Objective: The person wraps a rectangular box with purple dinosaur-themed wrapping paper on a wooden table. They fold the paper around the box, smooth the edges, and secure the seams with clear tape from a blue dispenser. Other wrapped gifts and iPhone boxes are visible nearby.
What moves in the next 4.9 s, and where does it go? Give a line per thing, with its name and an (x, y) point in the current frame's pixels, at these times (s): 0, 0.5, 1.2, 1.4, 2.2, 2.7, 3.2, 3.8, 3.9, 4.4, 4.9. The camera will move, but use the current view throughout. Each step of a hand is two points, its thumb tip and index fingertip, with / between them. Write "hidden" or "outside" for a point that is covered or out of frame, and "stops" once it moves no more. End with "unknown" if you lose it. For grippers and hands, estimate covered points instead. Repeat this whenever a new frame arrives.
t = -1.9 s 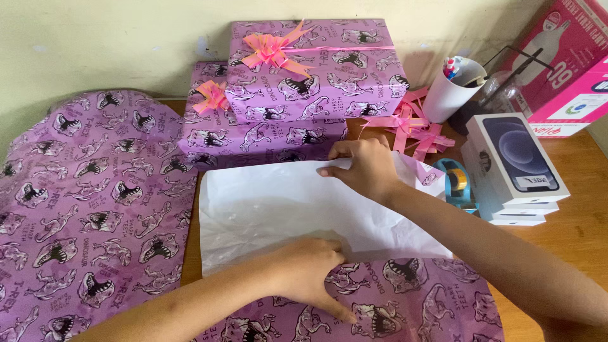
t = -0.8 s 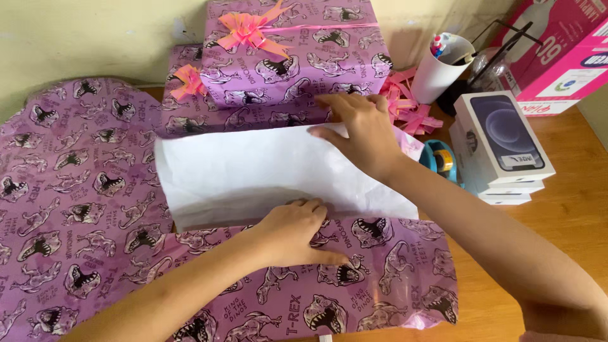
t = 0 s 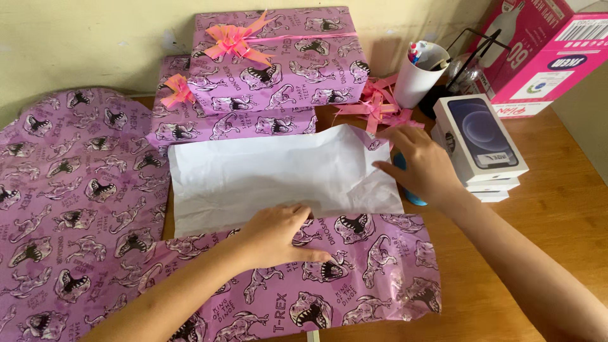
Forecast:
box in purple dinosaur wrapping paper: (296, 228) (294, 227) (291, 237) (283, 242) (284, 242) (287, 245) (288, 244) (299, 243) (299, 236) (298, 243) (293, 247)
left hand: (328, 263)/(301, 221) (327, 265)/(306, 211) (310, 258)/(292, 221) (298, 271)/(291, 224) (186, 248)/(188, 237) (175, 230)/(175, 219) (285, 289)/(277, 233) (291, 289)/(282, 228) (290, 289)/(281, 229) (283, 296)/(274, 243) (301, 290)/(296, 234)
right hand: (375, 166)/(379, 138) (379, 114)/(379, 110) (292, 265)/(292, 201) (294, 272)/(298, 216) (303, 265)/(308, 229) (302, 268)/(308, 232) (310, 266)/(315, 228) (407, 231)/(397, 221) (406, 236)/(399, 227) (406, 221)/(404, 215) (295, 163)/(319, 125)

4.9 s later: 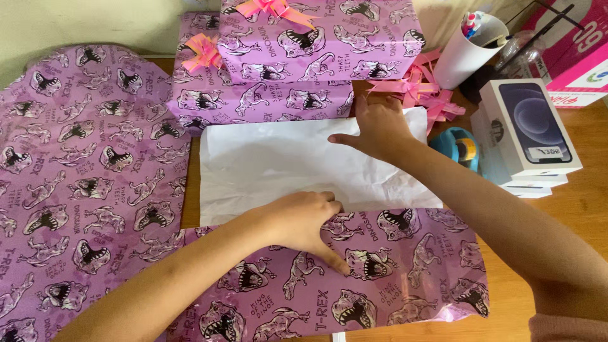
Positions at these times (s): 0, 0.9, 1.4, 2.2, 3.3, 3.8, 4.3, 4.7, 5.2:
box in purple dinosaur wrapping paper: (325, 230) (311, 189) (308, 191) (311, 192) (300, 179) (310, 157) (320, 182) (315, 184) (304, 195)
left hand: (337, 277)/(327, 217) (340, 301)/(368, 244) (308, 240)/(337, 219) (308, 239)/(306, 196) (320, 202)/(309, 179) (343, 188)/(324, 132) (338, 236)/(330, 169) (354, 234)/(338, 170) (332, 269)/(349, 205)
right hand: (330, 142)/(359, 102) (345, 108)/(354, 99) (351, 214)/(341, 193) (354, 224)/(343, 204) (344, 99)/(348, 99) (300, 72)/(317, 67) (301, 79)/(320, 77) (301, 91)/(324, 87) (308, 143)/(323, 136)

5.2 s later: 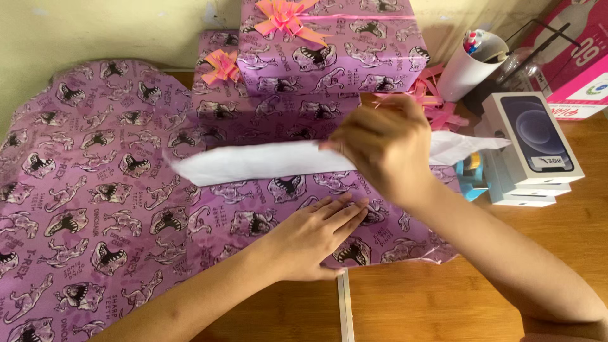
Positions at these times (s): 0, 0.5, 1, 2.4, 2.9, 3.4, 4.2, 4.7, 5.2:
box in purple dinosaur wrapping paper: (318, 201) (325, 215) (325, 211) (319, 201) (322, 200) (322, 212) (325, 217) (321, 206) (331, 202)
left hand: (343, 275)/(361, 212) (329, 265)/(331, 255) (335, 260)/(332, 219) (331, 250)/(330, 213) (331, 251)/(330, 214) (323, 261)/(326, 228) (325, 268)/(327, 235) (334, 257)/(332, 222) (340, 252)/(336, 218)
right hand: (324, 151)/(339, 144) (348, 247)/(338, 225) (377, 255)/(360, 231) (452, 220)/(447, 191) (472, 215)/(468, 183) (471, 206)/(434, 200) (465, 184)/(439, 179) (460, 221)/(462, 199) (366, 246)/(359, 205)

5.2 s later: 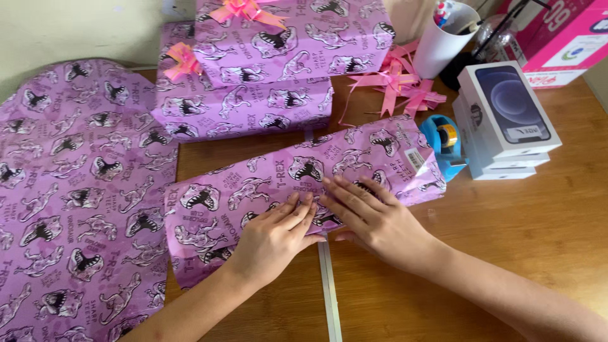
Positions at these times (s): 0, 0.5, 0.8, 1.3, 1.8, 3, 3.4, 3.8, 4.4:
box in purple dinosaur wrapping paper: (304, 192) (298, 196) (296, 197) (298, 195) (295, 197) (302, 174) (303, 170) (311, 182) (305, 176)
left hand: (319, 241)/(312, 208) (274, 255)/(268, 208) (271, 249)/(266, 209) (255, 247)/(259, 216) (259, 275)/(262, 263) (326, 187)/(298, 146) (330, 195)/(305, 159) (337, 224)/(316, 173) (338, 204)/(322, 183)
right hand: (341, 232)/(329, 193) (333, 229)/(313, 205) (331, 228)/(311, 205) (330, 229)/(312, 205) (317, 227)/(306, 189) (290, 105)/(299, 79) (280, 62)/(291, 62) (291, 63)/(301, 64) (288, 70)/(301, 69)

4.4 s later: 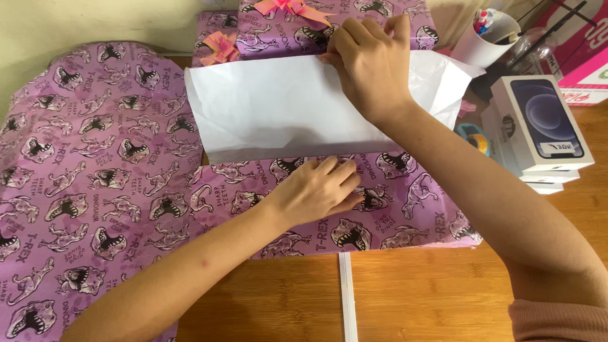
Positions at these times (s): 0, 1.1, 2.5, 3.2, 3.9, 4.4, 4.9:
box in purple dinosaur wrapping paper: (333, 166) (332, 187) (333, 176) (332, 171) (327, 165) stops
left hand: (362, 198)/(348, 175) (317, 232)/(318, 225) (283, 235)/(282, 212) (281, 227)/(280, 205) stops
right hand: (328, 56)/(342, 56) (346, 218)/(341, 206) (355, 219)/(345, 204) (353, 206)/(344, 193) (475, 181)/(492, 166) (484, 167)/(481, 164) (487, 167)/(491, 164)

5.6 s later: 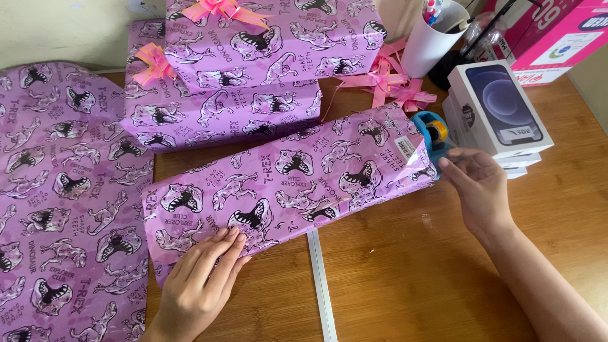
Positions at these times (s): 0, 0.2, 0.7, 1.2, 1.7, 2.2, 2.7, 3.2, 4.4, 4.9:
piece of clear tape: hidden hidden hidden hidden hidden hidden hidden hidden (295, 216) (255, 234)
right hand: (446, 164)/(449, 155) (443, 162)/(448, 153) (458, 157)/(453, 160) (468, 155)/(463, 165) (454, 160)/(448, 170) (457, 166)/(449, 173) (456, 165)/(454, 172) (451, 169)/(447, 174) (302, 223)/(294, 213) (260, 244)/(247, 213)

